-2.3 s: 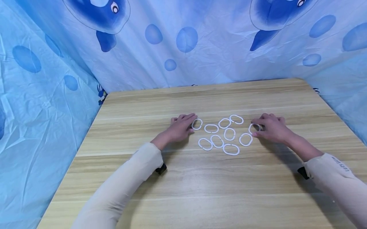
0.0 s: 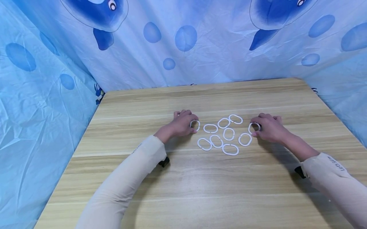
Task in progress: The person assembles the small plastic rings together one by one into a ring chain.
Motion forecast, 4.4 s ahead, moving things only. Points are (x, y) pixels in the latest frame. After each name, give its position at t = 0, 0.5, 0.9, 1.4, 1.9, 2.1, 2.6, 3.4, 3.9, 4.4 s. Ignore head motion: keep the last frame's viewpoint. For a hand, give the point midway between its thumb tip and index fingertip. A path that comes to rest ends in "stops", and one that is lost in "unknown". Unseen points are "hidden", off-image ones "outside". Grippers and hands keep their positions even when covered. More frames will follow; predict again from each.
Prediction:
white plastic ring: (195, 126) (194, 126) (194, 126) (192, 127) (192, 126) (194, 125) (195, 125) (198, 123) (202, 122) (202, 122)
white plastic ring: (254, 128) (254, 129) (254, 129) (255, 129) (251, 125) (246, 121) (239, 118) (222, 114) (210, 116) (210, 116)
left hand: (194, 126) (195, 126) (193, 126) (192, 128) (192, 126) (194, 125) (195, 125) (199, 124) (202, 123) (202, 122)
right hand: (250, 130) (250, 130) (250, 129) (251, 129) (247, 125) (243, 122) (236, 120) (219, 114) (208, 115) (207, 113)

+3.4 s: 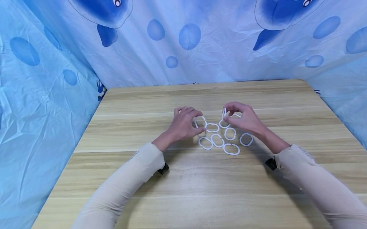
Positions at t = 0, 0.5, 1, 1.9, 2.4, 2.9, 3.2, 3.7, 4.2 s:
white plastic ring: (224, 114) (212, 116) (213, 115) (212, 115) (209, 116) (208, 118) (207, 117) (207, 116) (207, 111)
left hand: (201, 123) (205, 122) (205, 121) (204, 121) (205, 120) (205, 120) (203, 120) (202, 119) (199, 115)
right hand: (222, 113) (210, 114) (210, 113) (209, 113) (208, 116) (206, 116) (206, 116) (206, 114) (212, 110)

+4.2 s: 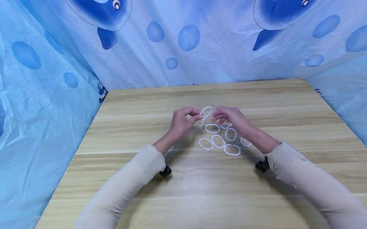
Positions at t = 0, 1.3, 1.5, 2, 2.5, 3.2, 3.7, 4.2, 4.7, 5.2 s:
white plastic ring: (239, 120) (239, 120) (239, 120) (238, 119) (239, 120) (242, 120) (239, 116) (235, 116) (233, 111) (230, 109)
right hand: (212, 111) (239, 112) (238, 115) (235, 119) (234, 119) (237, 120) (234, 116) (230, 116) (227, 112) (224, 109)

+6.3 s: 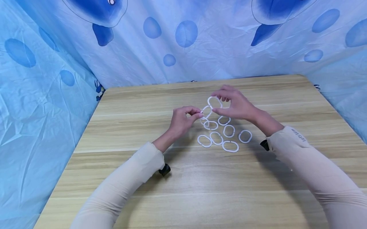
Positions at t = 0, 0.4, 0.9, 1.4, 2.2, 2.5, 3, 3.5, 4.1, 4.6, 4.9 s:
white plastic ring: (206, 112) (207, 113) (207, 114) (207, 115) (205, 117) (206, 116) (205, 116) (203, 117) stops
white plastic ring: (215, 103) (209, 107) (208, 110) (208, 111) (207, 109) (207, 107) (206, 107) (205, 109) (203, 107) stops
left hand: (200, 114) (201, 114) (200, 116) (200, 116) (198, 114) (199, 115) (200, 115) (199, 113) (196, 110) stops
right hand: (210, 103) (204, 108) (203, 109) (203, 110) (201, 108) (201, 108) (200, 107) (200, 109) (203, 109) (223, 113) (229, 118)

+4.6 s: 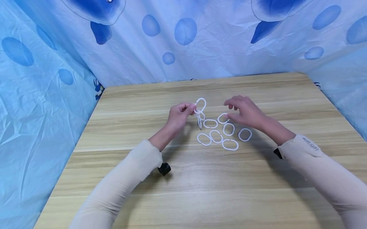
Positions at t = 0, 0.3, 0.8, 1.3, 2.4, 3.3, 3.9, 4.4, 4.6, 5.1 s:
white plastic ring: (245, 135) (245, 135) (245, 135) (245, 135) (245, 134) (244, 127) (241, 122) (237, 116) (235, 114) (231, 111)
right hand: (223, 112) (228, 116) (236, 127) (241, 136) (241, 136) (240, 127) (236, 122) (234, 116) (231, 114) (227, 111)

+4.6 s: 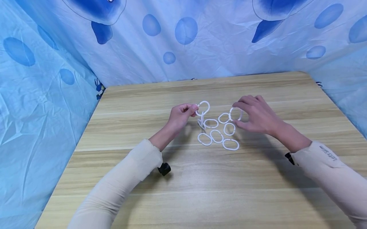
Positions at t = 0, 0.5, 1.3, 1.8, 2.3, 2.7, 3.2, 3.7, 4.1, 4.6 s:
white plastic ring: (203, 108) (204, 109) (205, 109) (204, 110) (204, 111) (203, 111) (202, 114) (201, 116) stops
white plastic ring: (236, 114) (232, 111) (219, 105) (213, 104) (207, 106) (206, 106) (206, 109) (206, 111) stops
right hand: (232, 114) (228, 110) (214, 105) (207, 104) (202, 106) (201, 106) (201, 108) (201, 111) stops

